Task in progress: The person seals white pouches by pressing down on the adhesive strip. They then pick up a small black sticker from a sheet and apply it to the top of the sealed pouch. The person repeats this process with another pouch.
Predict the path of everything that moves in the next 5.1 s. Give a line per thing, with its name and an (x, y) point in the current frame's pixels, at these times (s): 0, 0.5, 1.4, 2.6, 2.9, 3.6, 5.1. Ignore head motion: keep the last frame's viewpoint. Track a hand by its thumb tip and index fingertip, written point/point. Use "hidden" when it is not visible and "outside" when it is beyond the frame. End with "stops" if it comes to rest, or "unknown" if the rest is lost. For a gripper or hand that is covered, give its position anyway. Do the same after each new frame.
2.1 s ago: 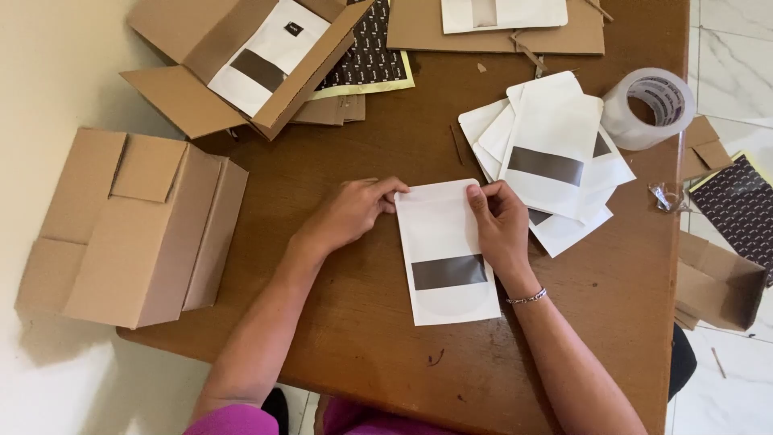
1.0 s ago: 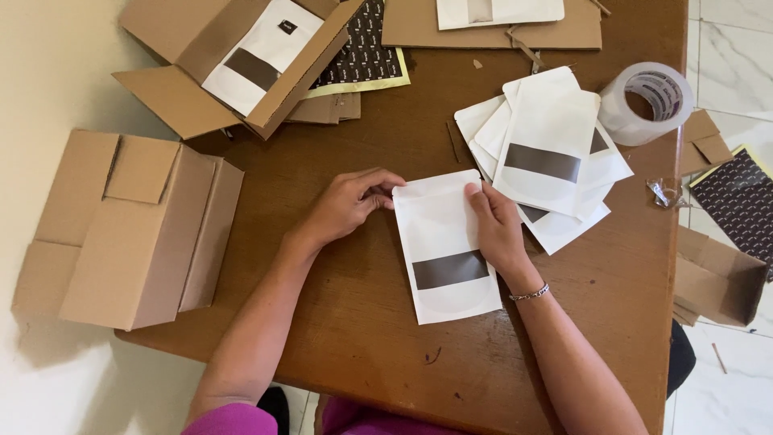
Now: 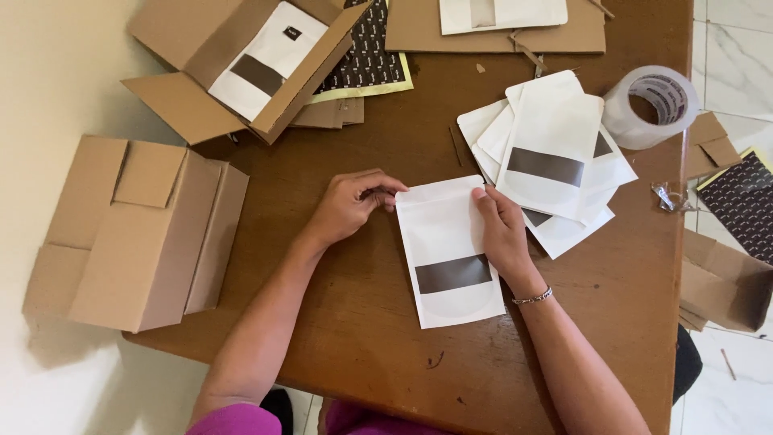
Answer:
left hand: (396, 198)/(405, 192) (398, 202)/(400, 197) (401, 197)/(405, 194) (400, 184)/(405, 162) (424, 199)/(418, 177) (416, 199)/(409, 217) (433, 200)/(421, 211)
right hand: (483, 194)/(471, 209) (460, 201)/(465, 212) (460, 200)/(465, 214) (482, 191)/(473, 206) (468, 188)/(469, 207) (455, 195)/(467, 211) (455, 196)/(467, 219)

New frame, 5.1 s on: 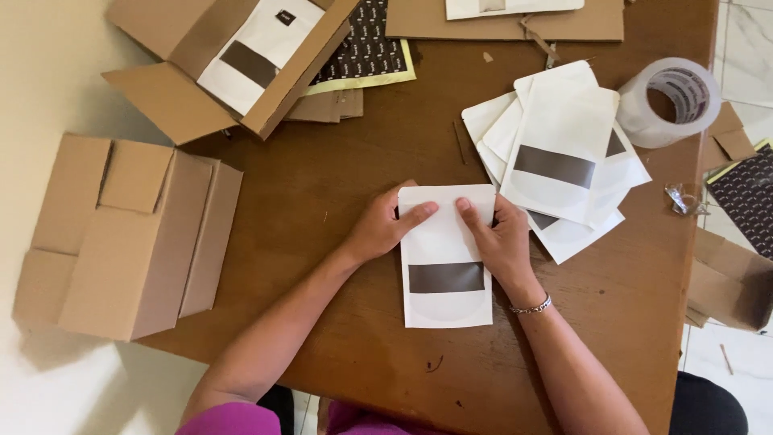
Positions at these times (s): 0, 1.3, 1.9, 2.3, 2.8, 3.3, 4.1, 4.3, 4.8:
white pouch with window: (447, 256) (406, 236) (435, 261) (435, 256) (442, 245) (442, 261) (444, 257) (442, 256) (435, 258)
left hand: (434, 205)/(422, 215) (434, 201)/(427, 182) (445, 208)/(425, 221) (425, 201)/(411, 218) (418, 190)/(421, 199) (445, 213)/(423, 226) (441, 202)/(419, 227) (436, 202)/(420, 221) (367, 93)/(348, 71)
right hand: (458, 198)/(470, 221) (459, 211)/(463, 215) (450, 206)/(464, 210) (455, 202)/(470, 210) (486, 189)/(490, 197) (456, 207)/(471, 210) (469, 195)/(467, 189) (482, 188)/(462, 179) (473, 196)/(458, 191)

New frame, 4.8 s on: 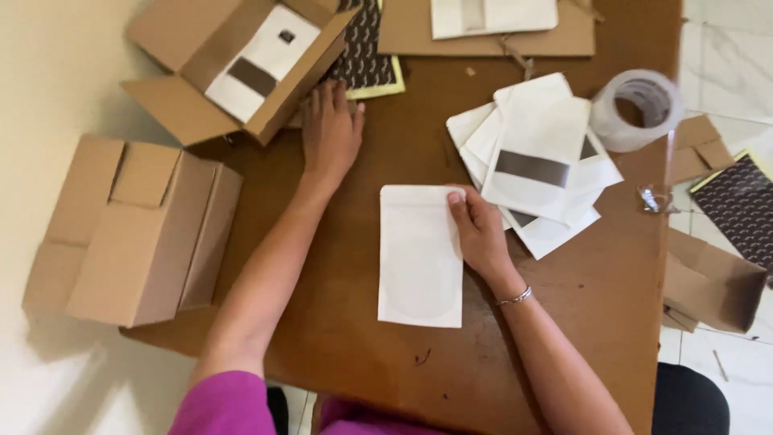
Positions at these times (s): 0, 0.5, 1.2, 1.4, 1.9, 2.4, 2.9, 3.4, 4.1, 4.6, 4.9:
white pouch with window: (422, 255) (421, 257) (421, 257) (420, 258) (421, 258) (421, 256) (423, 251) (473, 280) (420, 255) (422, 246) (423, 241)
small black sticker: hidden hidden hidden hidden (341, 56) (336, 59) (382, 111) (421, 152) (404, 158) (424, 183) (430, 197)
open cardboard box: (249, 64) (240, 40) (241, 42) (241, 41) (243, 40) (244, 42) (238, 63) stops
left hand: (358, 103)/(341, 84) (325, 77)/(322, 50) (319, 62)/(326, 45) (325, 54)/(330, 49) (332, 62)/(333, 63) (330, 74)/(334, 68) (378, 148)/(370, 113) (442, 239)/(412, 155) (406, 199)/(394, 159) (403, 192)/(417, 183) (408, 204)/(423, 198)
right hand: (455, 197)/(443, 193) (452, 195)/(440, 200) (450, 197)/(441, 201) (449, 198)/(441, 200) (450, 197)/(440, 201) (450, 197)/(441, 200) (449, 199)/(450, 176) (466, 198)/(440, 174) (450, 197)/(455, 176) (459, 196)/(451, 185) (472, 193)/(465, 183)

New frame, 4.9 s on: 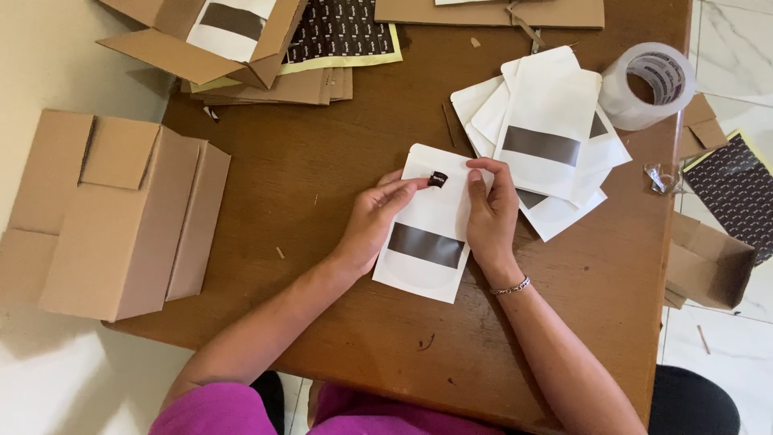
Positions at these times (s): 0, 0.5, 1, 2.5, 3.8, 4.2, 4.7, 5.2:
left hand: (415, 186)/(429, 180) (422, 192)/(435, 185) (426, 194)/(440, 184) (424, 195)/(434, 185) (416, 189)/(393, 167) (424, 191)/(379, 139) (417, 189)/(389, 143) (418, 197)/(397, 146)
right hand: (480, 173)/(473, 163) (474, 175)/(478, 156) (477, 187)/(481, 154) (447, 184)/(476, 153) (449, 185)/(478, 150) (441, 196)/(471, 148) (445, 192)/(479, 143) (436, 188)/(473, 143)

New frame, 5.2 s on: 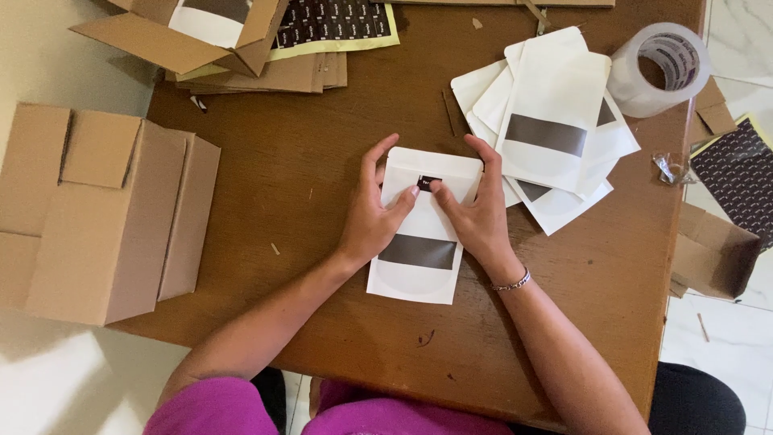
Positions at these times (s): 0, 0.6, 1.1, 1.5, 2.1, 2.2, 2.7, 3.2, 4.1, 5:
left hand: (416, 190)/(393, 137) (424, 195)/(396, 134) (419, 192)/(394, 134) (403, 174)/(392, 132) (412, 195)/(397, 137) (413, 194)/(398, 137) (416, 190)/(399, 134) stops
right hand: (435, 181)/(473, 133) (441, 178)/(471, 134) (439, 178)/(465, 134) (444, 186)/(463, 132) (454, 180)/(463, 140) (453, 178)/(463, 140) (447, 178)/(463, 137) (449, 178)/(465, 137) (431, 186)/(463, 134) (437, 180)/(463, 135)

